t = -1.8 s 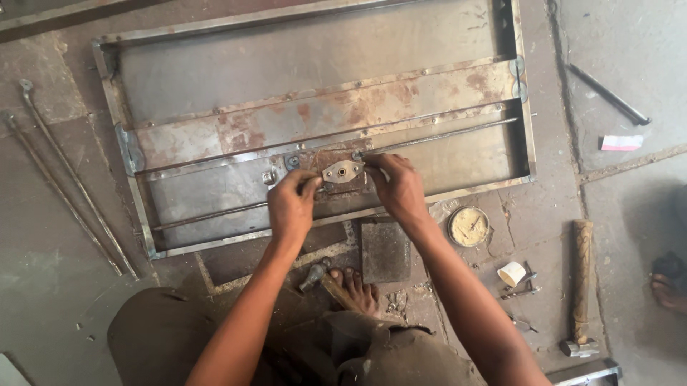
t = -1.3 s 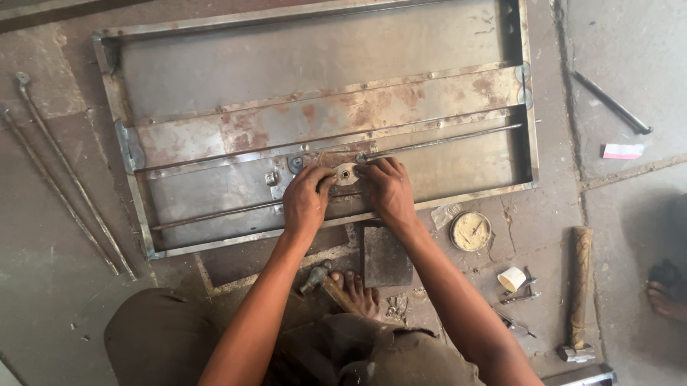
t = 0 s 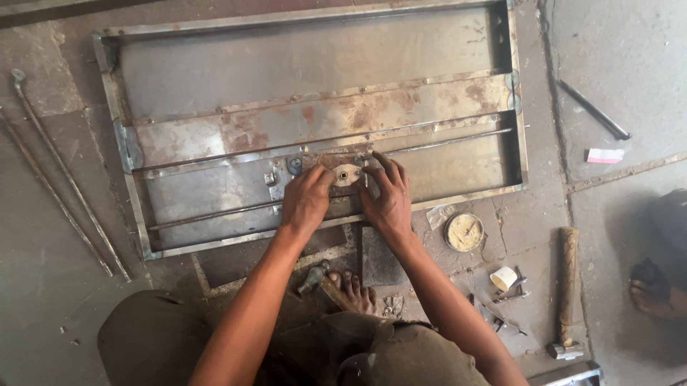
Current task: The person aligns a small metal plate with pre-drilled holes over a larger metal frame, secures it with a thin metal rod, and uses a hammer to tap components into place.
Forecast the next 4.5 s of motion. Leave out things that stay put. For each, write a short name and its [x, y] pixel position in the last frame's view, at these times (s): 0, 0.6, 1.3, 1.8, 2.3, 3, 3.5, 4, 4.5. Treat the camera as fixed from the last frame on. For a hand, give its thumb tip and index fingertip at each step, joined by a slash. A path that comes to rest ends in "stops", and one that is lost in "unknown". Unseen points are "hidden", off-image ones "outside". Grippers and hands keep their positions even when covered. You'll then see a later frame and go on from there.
left hand: [322, 180]/[331, 170] [294, 230]/[292, 217] [297, 222]/[290, 216] [299, 224]/[291, 217] [299, 227]/[290, 220] [296, 216]/[290, 209] [317, 170]/[317, 161] [321, 180]/[308, 137] [319, 170]/[301, 118]
right hand: [361, 185]/[364, 170] [337, 182]/[334, 176] [341, 185]/[337, 183] [344, 185]/[343, 179] [336, 181]/[343, 180] [356, 182]/[359, 161] [345, 188]/[347, 158] [342, 186]/[344, 160] [343, 181]/[346, 156]

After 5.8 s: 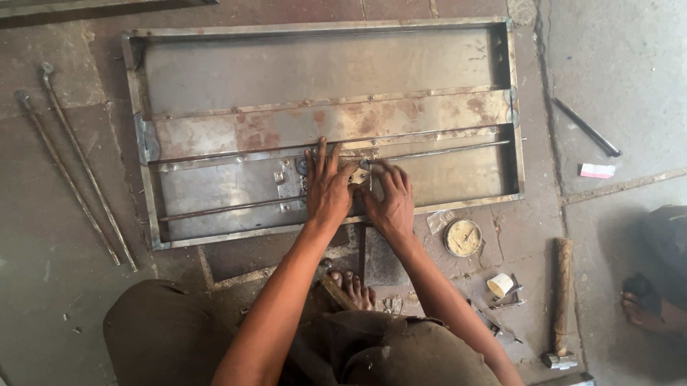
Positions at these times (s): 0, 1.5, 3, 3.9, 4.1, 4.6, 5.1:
small diamond-shaped metal plate with holes: [359, 175] [357, 175] hidden [344, 170] [344, 170] [344, 170] [331, 174]
thin metal locking rod: [437, 152] [437, 152] [437, 152] [433, 144] [426, 129] [423, 125] [429, 134]
left hand: [355, 185]/[356, 164] [348, 183]/[349, 158] [330, 164]/[331, 157] [253, 201]/[242, 197] [260, 199]/[246, 199] [255, 203]/[243, 202] [323, 177]/[318, 156]
right hand: [364, 188]/[372, 181] [367, 181]/[366, 157] [347, 185]/[343, 166] [389, 150]/[387, 148] [376, 136]/[369, 135] [381, 130]/[366, 127] [340, 177]/[340, 164]

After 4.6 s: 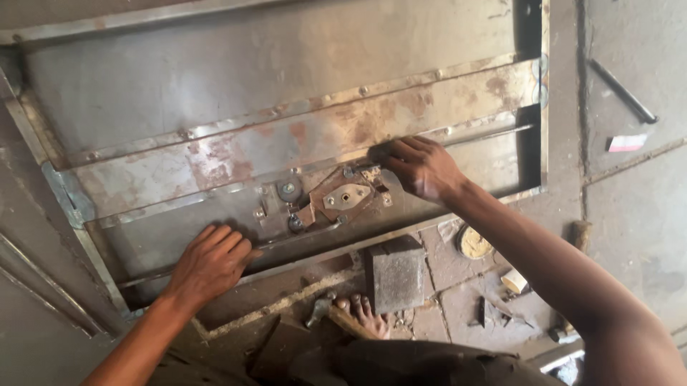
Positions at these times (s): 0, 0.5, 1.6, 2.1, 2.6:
small diamond-shaped metal plate with holes: [347, 197] [334, 205] [352, 208] stops
thin metal locking rod: [232, 254] [241, 252] [248, 254] [234, 251] [225, 254]
thin metal locking rod: [441, 148] [450, 163] [455, 174] [453, 168] [440, 169]
left hand: [252, 253]/[238, 254] [327, 214]/[318, 189] [288, 246]/[269, 235] [251, 259]/[237, 257] [241, 259]/[226, 254]
right hand: [392, 158]/[375, 157] [347, 215]/[345, 199] [398, 189]/[398, 172] [414, 172]/[404, 170] [401, 171]/[391, 168]

